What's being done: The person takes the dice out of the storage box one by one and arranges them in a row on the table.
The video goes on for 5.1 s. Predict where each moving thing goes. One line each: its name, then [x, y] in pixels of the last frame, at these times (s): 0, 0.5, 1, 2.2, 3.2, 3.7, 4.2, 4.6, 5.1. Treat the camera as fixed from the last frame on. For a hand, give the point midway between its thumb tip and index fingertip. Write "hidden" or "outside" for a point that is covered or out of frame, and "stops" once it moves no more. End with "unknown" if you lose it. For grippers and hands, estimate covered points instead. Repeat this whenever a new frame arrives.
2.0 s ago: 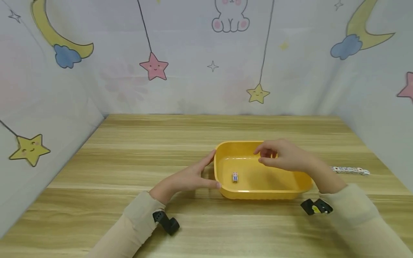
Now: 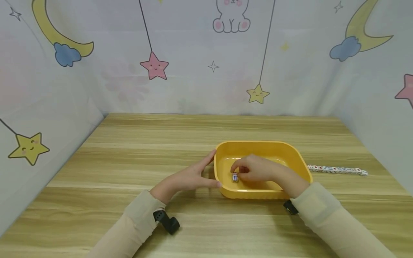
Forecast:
small white die: [235, 175] [236, 175] hidden [343, 155] hidden hidden [371, 171] stops

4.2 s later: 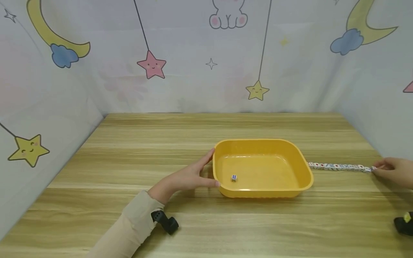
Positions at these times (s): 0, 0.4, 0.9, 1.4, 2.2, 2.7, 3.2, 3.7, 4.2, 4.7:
right hand: [366, 166] [364, 163] [350, 144] [306, 141] [257, 151] [239, 159] [232, 167] [231, 172] [232, 173] unknown

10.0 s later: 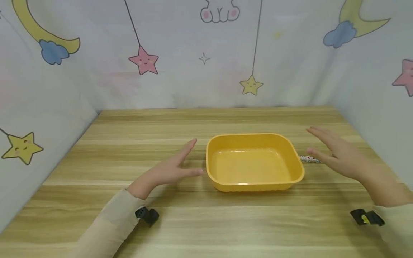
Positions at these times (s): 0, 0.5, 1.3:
left hand: [196, 154] [188, 156] [187, 164]
right hand: [302, 140] [284, 167] [298, 180]

